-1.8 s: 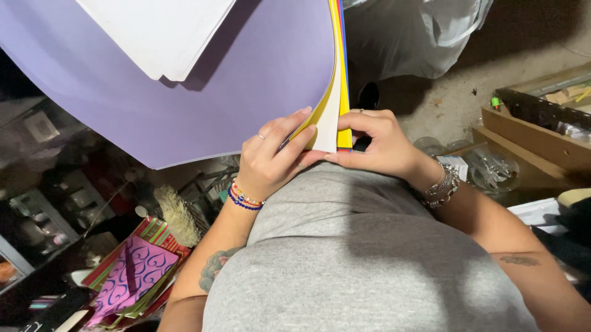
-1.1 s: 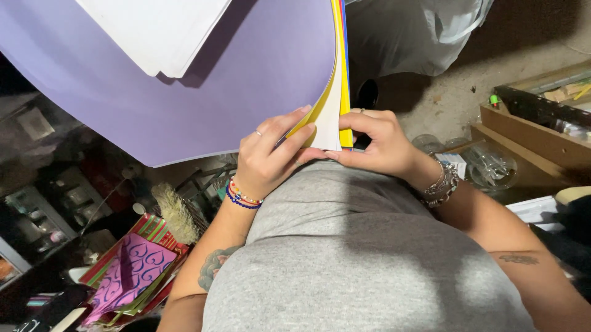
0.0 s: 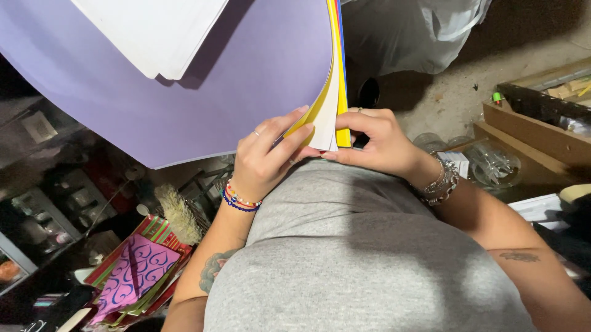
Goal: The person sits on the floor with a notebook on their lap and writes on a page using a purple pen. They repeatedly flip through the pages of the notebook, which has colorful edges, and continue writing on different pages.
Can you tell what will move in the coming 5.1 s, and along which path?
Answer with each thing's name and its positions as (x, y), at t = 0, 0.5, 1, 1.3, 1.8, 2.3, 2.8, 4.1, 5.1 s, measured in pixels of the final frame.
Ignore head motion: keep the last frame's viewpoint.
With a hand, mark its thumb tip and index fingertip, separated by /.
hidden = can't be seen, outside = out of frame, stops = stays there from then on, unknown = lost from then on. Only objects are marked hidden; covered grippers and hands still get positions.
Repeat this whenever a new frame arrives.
stack of large colored paper sheets with lavender top: (189, 74) (189, 75) (190, 74) (190, 75) (188, 70) (174, 61) outside outside outside
left hand: (318, 147)/(312, 127) (319, 147)/(314, 127) (308, 140)/(315, 127) (309, 142)/(315, 130) (306, 143)/(313, 129) (308, 144)/(312, 132) (314, 164)/(325, 158) (144, 75)/(127, 26) outside
right hand: (325, 154)/(326, 133) (327, 154)/(325, 131) (321, 156)/(323, 133) (320, 156)/(322, 133) (325, 154)/(329, 135) (325, 155)/(324, 131) (331, 115)/(333, 111) outside outside

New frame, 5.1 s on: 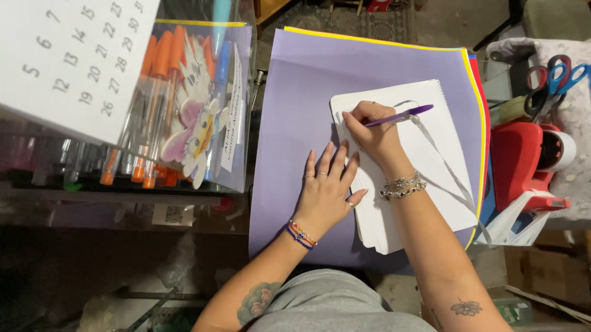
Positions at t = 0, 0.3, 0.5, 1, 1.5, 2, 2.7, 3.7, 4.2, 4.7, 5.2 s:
purple pen with ribbon attached: (397, 116) (395, 118) (395, 116) (397, 115) (398, 115) (398, 119) (399, 112) (418, 114) (408, 113) (425, 98) (517, 164)
right hand: (341, 114)/(356, 129) (341, 116)/(355, 132) (344, 116)/(357, 132) (349, 116)/(359, 131) (351, 115)/(359, 131) (348, 112)/(360, 129) (357, 115)/(363, 130) (368, 106)/(373, 125) (362, 112)/(369, 126) (378, 106)/(386, 121) (523, 170)/(540, 170)

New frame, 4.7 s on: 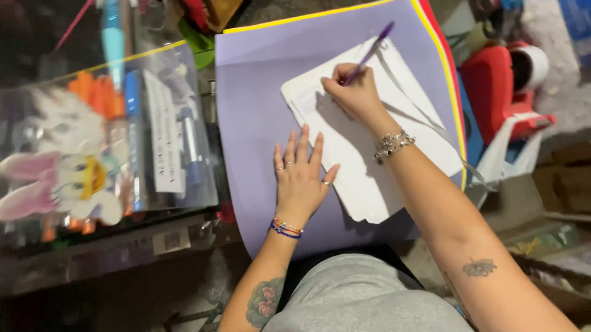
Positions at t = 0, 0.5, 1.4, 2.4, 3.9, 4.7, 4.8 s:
stack of large colored paper sheets with lavender top: (340, 124) (340, 124) (346, 183) (357, 191) (367, 198) (363, 202) (363, 203)
purple pen with ribbon attached: (368, 55) (484, 92) hidden hidden hidden hidden hidden
left hand: (340, 165)/(323, 134) (337, 169)/(329, 152) (498, 287)/(498, 251) (502, 285)/(500, 273) (485, 271)/(484, 268) (486, 280)/(475, 264) (485, 280)/(476, 264)
right hand: (327, 78)/(339, 90) (498, 97)/(516, 91) (477, 281)/(446, 250) (475, 281)/(452, 248) (487, 292)/(461, 250) (477, 289)/(455, 250) (477, 290)/(455, 250)

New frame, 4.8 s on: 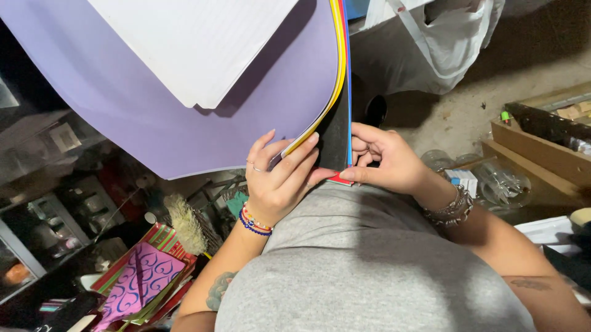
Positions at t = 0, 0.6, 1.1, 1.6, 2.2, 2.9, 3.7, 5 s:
stack of large colored paper sheets with lavender top: (194, 78) (197, 80) (200, 85) (200, 90) (195, 89) (177, 49) outside outside
left hand: (332, 170)/(317, 152) (326, 171)/(311, 158) (327, 166)/(322, 157) (326, 172)/(321, 162) (315, 168)/(317, 161) (279, 155)/(288, 139) (223, 161)/(199, 138) (99, 12)/outside
right hand: (340, 178)/(330, 130) (340, 179)/(332, 131) (339, 178)/(332, 131) (331, 172)/(334, 132) (333, 174)/(335, 133) (356, 142)/(348, 116) outside outside

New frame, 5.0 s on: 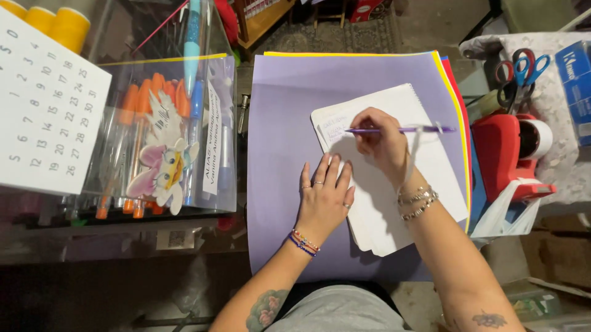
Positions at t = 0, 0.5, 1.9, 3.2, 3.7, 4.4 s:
purple pen with ribbon attached: (400, 130) (378, 127) (374, 130) (379, 127) (382, 126) (390, 126)
right hand: (373, 115)/(356, 128) (328, 125)/(337, 143) (330, 131)/(344, 145) (342, 130)/(354, 142) (342, 129)/(356, 141) (340, 125)/(353, 141)

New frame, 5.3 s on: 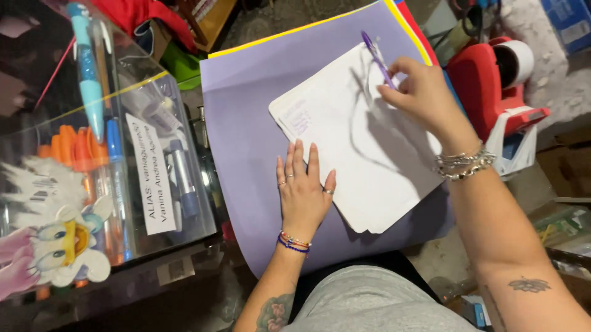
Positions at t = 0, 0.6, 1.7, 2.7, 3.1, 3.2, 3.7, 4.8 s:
stack of large colored paper sheets with lavender top: (328, 134) (328, 134) (369, 194) (389, 202) (390, 204) (390, 204) (373, 212) (382, 217)
purple pen with ribbon attached: (379, 62) (453, 98) hidden hidden hidden hidden hidden hidden
left hand: (334, 170)/(314, 145) (322, 170)/(311, 153) (510, 294)/(513, 272) (512, 278)/(510, 270) (502, 272)/(506, 263) (501, 275)/(500, 267) (474, 274)/(486, 270) (484, 279)/(479, 266)
right hand: (382, 90)/(394, 83) (477, 193)/(476, 197) (483, 300)/(456, 264) (483, 282)/(473, 234) (481, 281)/(474, 231) (481, 280)/(474, 229) (473, 273)/(472, 254) (485, 285)/(481, 267)

